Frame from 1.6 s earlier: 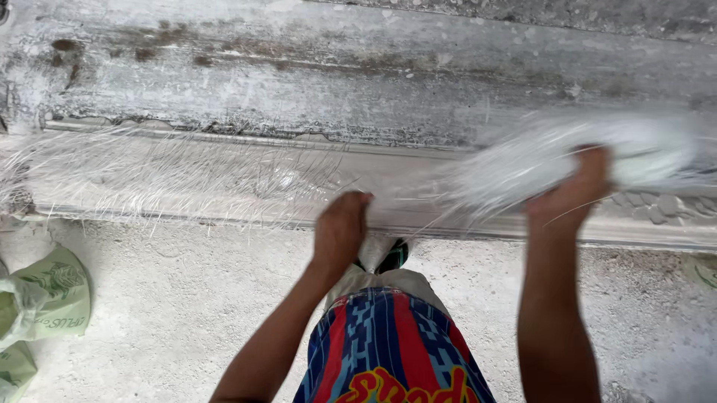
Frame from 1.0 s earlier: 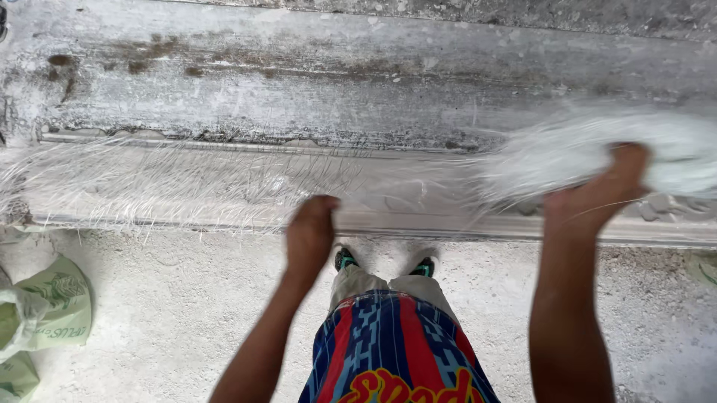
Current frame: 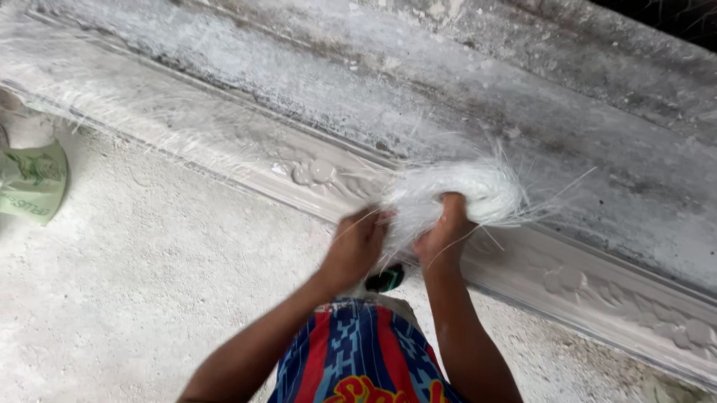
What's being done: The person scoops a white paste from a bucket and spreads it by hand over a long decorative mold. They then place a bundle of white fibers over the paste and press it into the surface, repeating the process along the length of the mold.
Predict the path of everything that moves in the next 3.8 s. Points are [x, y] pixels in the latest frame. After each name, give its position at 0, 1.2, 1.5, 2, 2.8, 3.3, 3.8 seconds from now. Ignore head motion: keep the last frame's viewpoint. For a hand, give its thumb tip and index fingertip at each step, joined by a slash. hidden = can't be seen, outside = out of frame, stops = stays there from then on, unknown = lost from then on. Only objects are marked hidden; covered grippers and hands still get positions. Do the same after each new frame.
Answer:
bundle of white fibers: [454, 193] [476, 229] [639, 244] [661, 275] [564, 271] outside outside
left hand: [367, 213]/[370, 202] [383, 234]/[383, 230] [322, 198]/[312, 176] [353, 209]/[348, 209] [422, 261]/[417, 249] [385, 222]/[359, 199] [411, 220]/[418, 220]
right hand: [465, 193]/[463, 198] [506, 233]/[501, 240] [633, 244]/[633, 259] [673, 277]/[684, 288] [565, 274]/[568, 283] outside outside

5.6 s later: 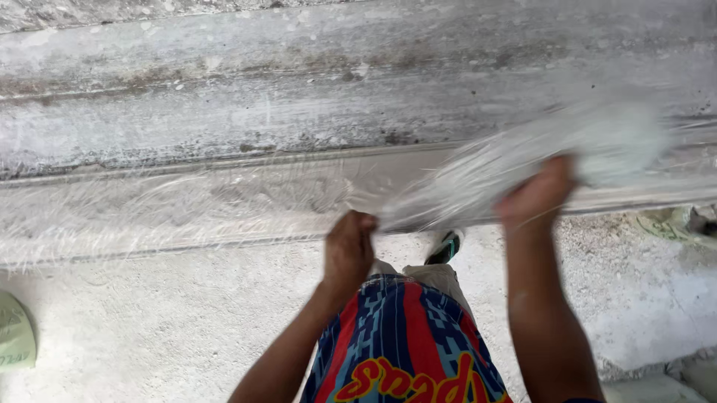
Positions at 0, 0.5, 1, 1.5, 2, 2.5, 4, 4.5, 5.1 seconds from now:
bundle of white fibers: [543, 151] [537, 156] [532, 155] [545, 150] [708, 117] outside [642, 144] outside outside
left hand: [368, 216]/[369, 226] [446, 219]/[449, 212] [482, 214]/[475, 210] [478, 205]/[469, 200] [439, 207]/[413, 195] [447, 196]/[430, 192] [619, 202]/[609, 192] [574, 194]/[557, 181] [552, 200]/[539, 186]
right hand: [542, 152]/[537, 150] [548, 142]/[540, 143] [546, 150]/[539, 148] [562, 151]/[563, 151] [681, 130]/[678, 131] outside [685, 129]/[646, 123] outside outside

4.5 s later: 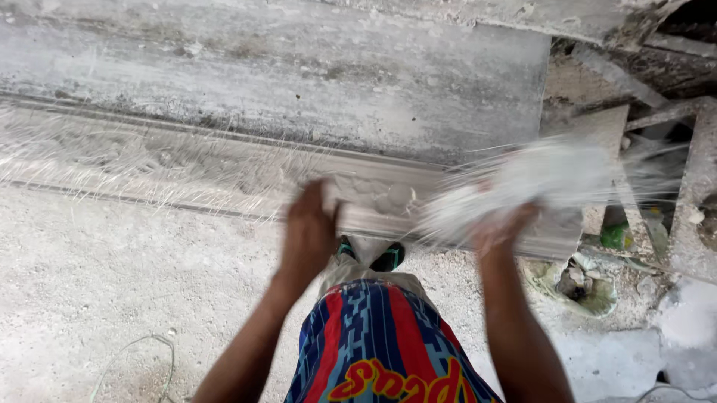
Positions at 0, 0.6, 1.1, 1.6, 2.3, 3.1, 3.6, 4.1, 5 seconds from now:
bundle of white fibers: [521, 185] [532, 200] [645, 203] [648, 199] [697, 166] [631, 197] outside outside [699, 226]
left hand: [336, 210]/[327, 195] [335, 215]/[331, 199] [333, 209]/[320, 199] [364, 216]/[354, 217] [376, 214]/[360, 203] [494, 245]/[488, 229] [444, 224]/[420, 200] [445, 224]/[429, 215] [567, 255]/[556, 254]
right hand: [537, 181]/[522, 166] [548, 207]/[535, 188] [648, 226]/[635, 204] [657, 219]/[644, 198] [684, 180]/[664, 161] [618, 196]/[599, 186] outside/[700, 176] outside [698, 247]/[683, 209]

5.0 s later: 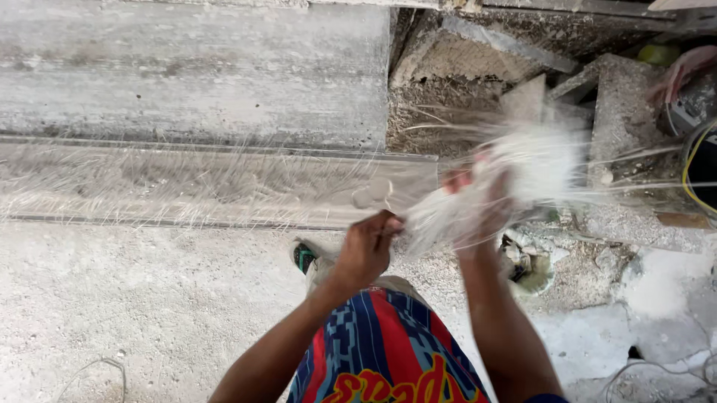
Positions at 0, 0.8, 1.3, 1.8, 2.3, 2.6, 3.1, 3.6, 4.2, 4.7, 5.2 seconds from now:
bundle of white fibers: [510, 174] [633, 181] [507, 176] [589, 159] [714, 176] [600, 206] [705, 229] [652, 223] [619, 217] [631, 231] [517, 192]
left hand: [395, 221]/[394, 222] [339, 200]/[333, 208] [397, 217]/[391, 197] [295, 183]/[272, 171] [398, 182]/[389, 184] [447, 192]/[438, 183] [398, 190]/[383, 183] [409, 205]/[402, 207] [416, 222]/[409, 224] [378, 219]/[366, 218] [415, 230]/[417, 230]
right hand: [506, 195]/[499, 159] [637, 173]/[621, 162] [530, 185]/[503, 158] [592, 161]/[565, 144] outside [611, 200]/[596, 177] [697, 232]/[686, 205] [658, 218]/[627, 199] [611, 209]/[579, 201] [620, 220]/[604, 212] [513, 184]/[493, 177]

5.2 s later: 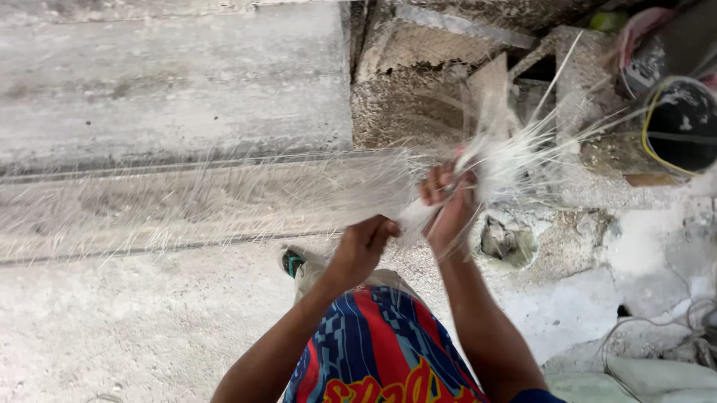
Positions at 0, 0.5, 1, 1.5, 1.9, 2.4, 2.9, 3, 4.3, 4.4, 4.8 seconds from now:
bundle of white fibers: [482, 174] [588, 125] [477, 96] [256, 171] [178, 102] [48, 128] outside outside outside outside outside
left hand: [389, 224]/[392, 223] [305, 215]/[302, 215] [207, 207]/[205, 202] [175, 233]/[182, 227] [35, 222]/[47, 219] outside outside outside outside outside outside
right hand: [477, 166]/[458, 161] [586, 107]/[575, 93] [459, 87]/[453, 83] [246, 164]/[232, 157] [172, 64]/[178, 88] [27, 111]/[29, 101] outside outside outside outside outside

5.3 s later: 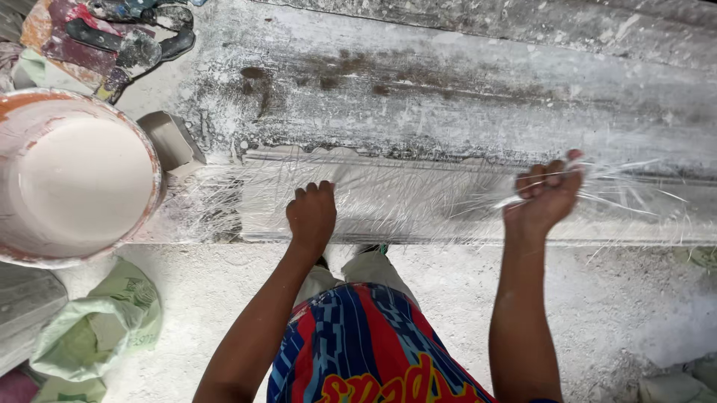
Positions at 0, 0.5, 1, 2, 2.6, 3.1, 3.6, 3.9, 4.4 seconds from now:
bundle of white fibers: [555, 185] [466, 191] [438, 206] hidden hidden hidden hidden hidden hidden
small rectangular plastic scoop: [171, 142] [171, 142] [171, 142] [171, 142] [171, 142] [171, 142] [186, 123] [175, 66] [42, 157]
left hand: [333, 189]/[325, 196] [372, 208]/[372, 209] [393, 225]/[394, 218] [409, 205]/[399, 187] [427, 211]/[421, 187] [187, 162]/[165, 157] [172, 131]/[179, 134] [141, 95]/[140, 76] [83, 170]/[60, 143]
right hand: [578, 169]/[567, 152] [516, 164]/[511, 142] [468, 181]/[458, 161] [664, 151]/[637, 154] [613, 148]/[599, 151] [519, 200]/[503, 169] [410, 178]/[408, 154] [390, 187]/[387, 170] [368, 198]/[364, 182]

